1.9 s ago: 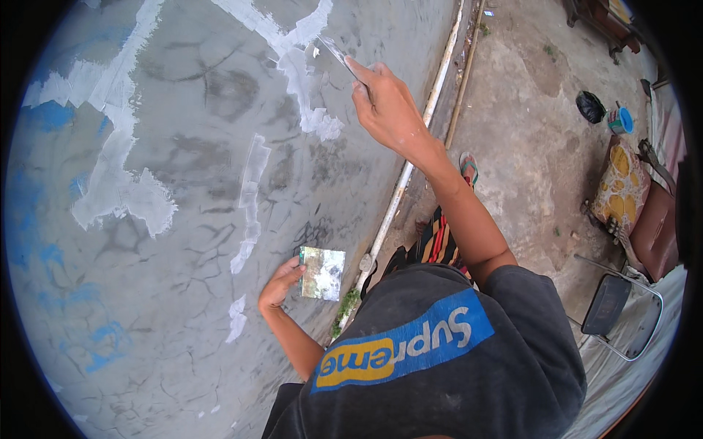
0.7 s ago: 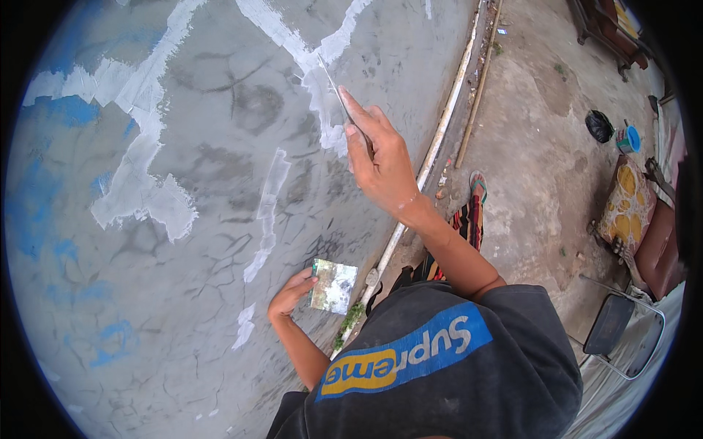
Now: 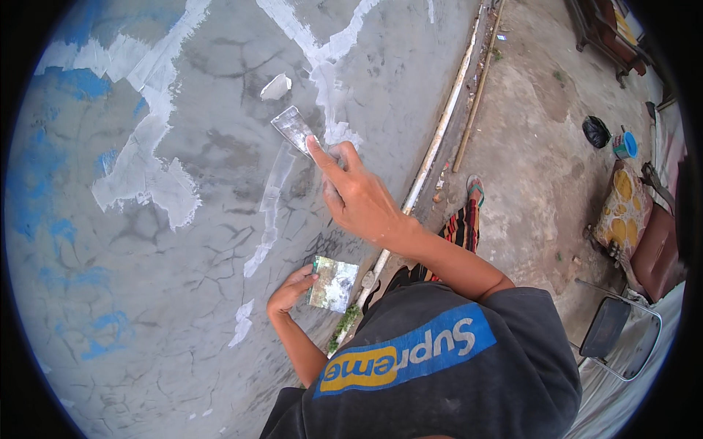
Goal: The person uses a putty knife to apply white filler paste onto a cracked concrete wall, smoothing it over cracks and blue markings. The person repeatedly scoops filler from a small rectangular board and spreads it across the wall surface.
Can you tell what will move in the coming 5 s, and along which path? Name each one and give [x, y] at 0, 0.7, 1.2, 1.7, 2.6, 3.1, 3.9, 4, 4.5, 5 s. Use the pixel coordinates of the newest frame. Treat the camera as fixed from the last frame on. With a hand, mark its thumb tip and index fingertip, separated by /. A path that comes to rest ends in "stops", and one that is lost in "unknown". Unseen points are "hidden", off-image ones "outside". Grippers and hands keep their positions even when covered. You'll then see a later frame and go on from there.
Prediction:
metal putty knife: [302, 137] [295, 108] [313, 129] [289, 114] [313, 99] [314, 84] [323, 91] [301, 62] [276, 71] [279, 52]
right hand: [327, 181]/[314, 133] [328, 161]/[313, 118] [346, 161]/[323, 122] [316, 160]/[296, 119] [342, 137]/[319, 99] [352, 117]/[322, 81] [352, 126]/[326, 90] [346, 107]/[314, 69] [322, 123]/[291, 80] [318, 94]/[286, 59]

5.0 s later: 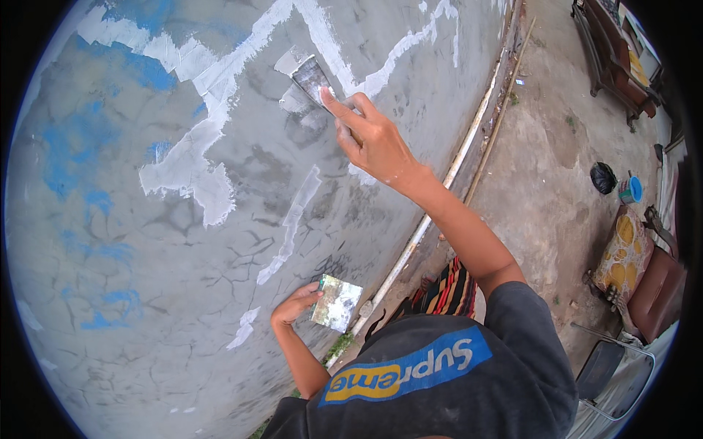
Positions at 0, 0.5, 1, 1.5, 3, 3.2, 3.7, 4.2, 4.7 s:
metal putty knife: [319, 86] [333, 70] [339, 60] [348, 47] [306, 56] [334, 108] [312, 124] [324, 101] [332, 104]
right hand: [347, 128]/[325, 93] [381, 95]/[338, 73] [388, 82]/[340, 66] [400, 57]/[350, 54] [352, 109]/[315, 65] [371, 152]/[342, 115] [350, 170]/[320, 133] [346, 141]/[328, 107] [362, 147]/[338, 111]

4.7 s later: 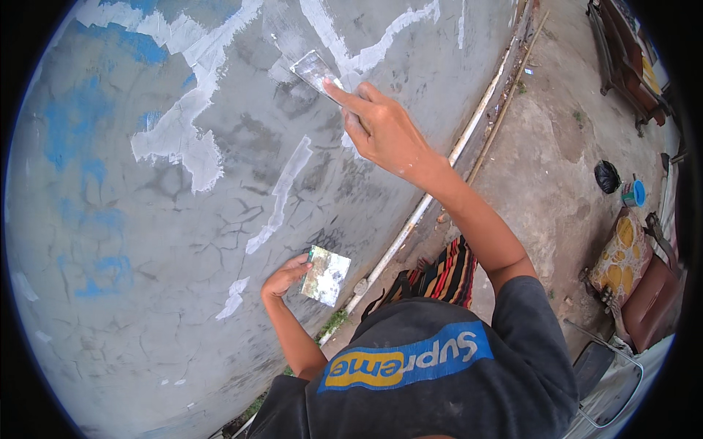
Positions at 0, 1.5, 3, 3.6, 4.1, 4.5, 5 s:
metal putty knife: [322, 77] [468, 250] [500, 271] [491, 261] [504, 254] [529, 245] [520, 284]
small rectangular filler board: [325, 275] [409, 286] [464, 294] [450, 274] [462, 274] [446, 273] [469, 299]
left hand: [310, 264]/[318, 258] [401, 268]/[399, 249] [465, 279]/[447, 257] [438, 277]/[434, 258] [450, 278]/[446, 258] [435, 282]/[423, 256] [460, 302]/[453, 263]
right hand: [351, 120]/[327, 84] [480, 244]/[488, 240] [510, 270]/[508, 266] [515, 260]/[498, 260] [535, 249]/[512, 252] [543, 254]/[532, 251] [530, 281]/[539, 287]

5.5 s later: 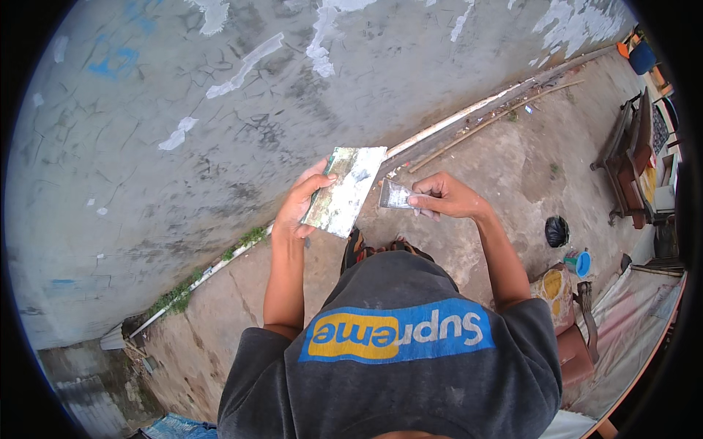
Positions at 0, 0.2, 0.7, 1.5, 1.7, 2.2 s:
metal putty knife: [404, 198] [440, 182] [422, 201] [406, 210] [395, 216] [398, 194]
small rectangular filler board: [344, 190] [343, 199] [352, 213] stops
left hand: [332, 177]/[347, 155] [336, 183]/[337, 161] [356, 198]/[359, 176] [357, 199]/[362, 180] [361, 194]/[364, 178] [358, 198]/[360, 185]
right hand: [412, 198]/[424, 212] [451, 181]/[457, 181] [430, 193]/[446, 190] [416, 202]/[430, 199] [401, 209]/[412, 207] [401, 192]/[410, 193]

